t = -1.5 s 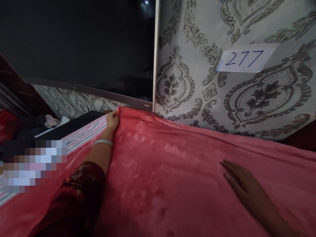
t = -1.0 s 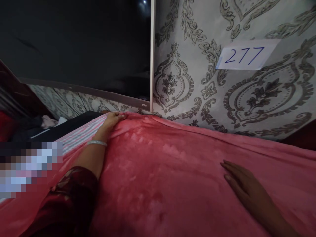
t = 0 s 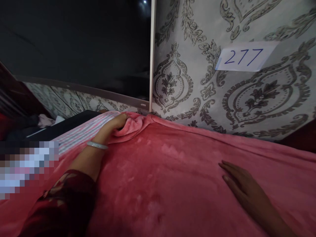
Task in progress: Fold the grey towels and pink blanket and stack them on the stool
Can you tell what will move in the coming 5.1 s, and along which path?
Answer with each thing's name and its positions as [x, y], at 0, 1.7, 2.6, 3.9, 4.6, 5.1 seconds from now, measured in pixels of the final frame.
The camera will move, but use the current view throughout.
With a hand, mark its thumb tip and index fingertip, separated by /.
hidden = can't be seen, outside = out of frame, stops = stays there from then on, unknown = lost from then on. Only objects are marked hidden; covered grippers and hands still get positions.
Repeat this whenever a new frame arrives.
left hand: [130, 118]/[129, 118] [128, 122]/[127, 120] [130, 119]/[125, 119] [125, 124]/[125, 124] [125, 120]/[127, 109] unknown

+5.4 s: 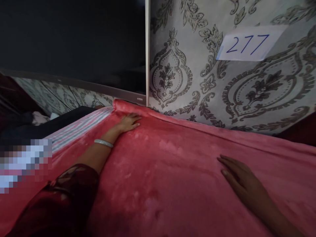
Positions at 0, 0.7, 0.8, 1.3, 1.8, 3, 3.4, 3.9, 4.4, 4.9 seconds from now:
pink fleece blanket: [193, 176] [193, 176] [193, 176] [193, 176] [195, 179] [207, 195] [213, 196] [231, 210] [243, 228] [229, 222]
left hand: [138, 121]/[140, 118] [122, 117]/[120, 113] [122, 118]/[120, 114] [109, 148]/[110, 137] [61, 158]/[73, 155] [27, 173]/[37, 169] outside outside outside [7, 192]/[17, 178]
right hand: [223, 169]/[218, 159] [222, 167]/[215, 158] [221, 167]/[214, 158] [219, 167]/[213, 160] [215, 194]/[208, 177] [219, 226]/[212, 197] [219, 223]/[210, 196] [226, 226]/[215, 198] outside outside

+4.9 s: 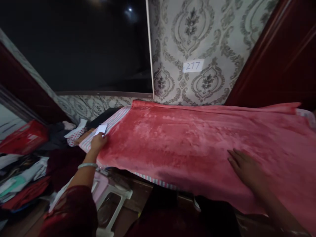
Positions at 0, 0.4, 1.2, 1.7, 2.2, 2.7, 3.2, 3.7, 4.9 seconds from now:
pink fleece blanket: [200, 146] [201, 146] [199, 143] [196, 143] [193, 141] [194, 142] [196, 144] [189, 143] [185, 139]
left hand: [105, 137]/[104, 135] [116, 128]/[113, 125] [124, 122]/[123, 120] [120, 117]/[119, 116] [118, 114]/[116, 114] [116, 113]/[114, 113] [119, 119]/[118, 119] [149, 121]/[149, 119] [155, 123]/[154, 125]
right hand: [230, 158]/[227, 151] [231, 160]/[228, 152] [232, 160]/[230, 154] [195, 142]/[192, 137] [162, 133]/[164, 124] [162, 129]/[162, 130] [164, 124]/[163, 127] [163, 124]/[162, 126] [214, 134]/[210, 133]

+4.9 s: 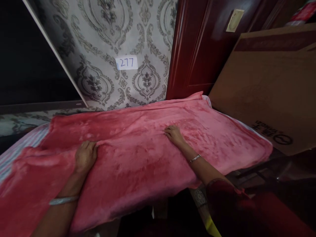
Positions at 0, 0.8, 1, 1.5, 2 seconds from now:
pink fleece blanket: [143, 145] [152, 147] stops
left hand: [97, 145]/[98, 147] [75, 155]/[78, 155] [63, 156]/[66, 156] [55, 161]/[58, 158] [19, 161]/[27, 157]
right hand: [164, 132]/[162, 132] [170, 132]/[169, 133] stops

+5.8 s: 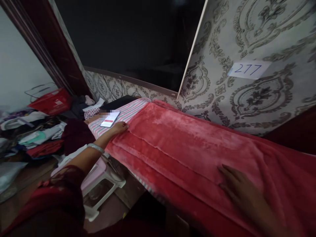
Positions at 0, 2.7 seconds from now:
pink fleece blanket: [212, 157] [228, 175]
left hand: [127, 126]/[126, 129] [120, 134]/[116, 134]
right hand: [223, 182]/[218, 170] [251, 234]/[241, 212]

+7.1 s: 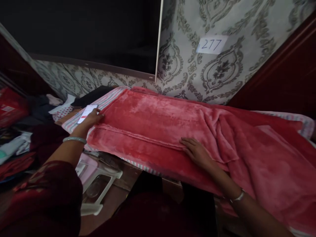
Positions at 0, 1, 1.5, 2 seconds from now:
pink fleece blanket: [197, 135] [194, 136] [192, 136] [188, 131]
left hand: [105, 115]/[101, 113] [105, 116]/[100, 117] [96, 112]/[92, 115] [151, 111]/[149, 106]
right hand: [184, 147]/[178, 141] [190, 151]/[182, 142] [183, 154]/[173, 148] [183, 155]/[175, 149]

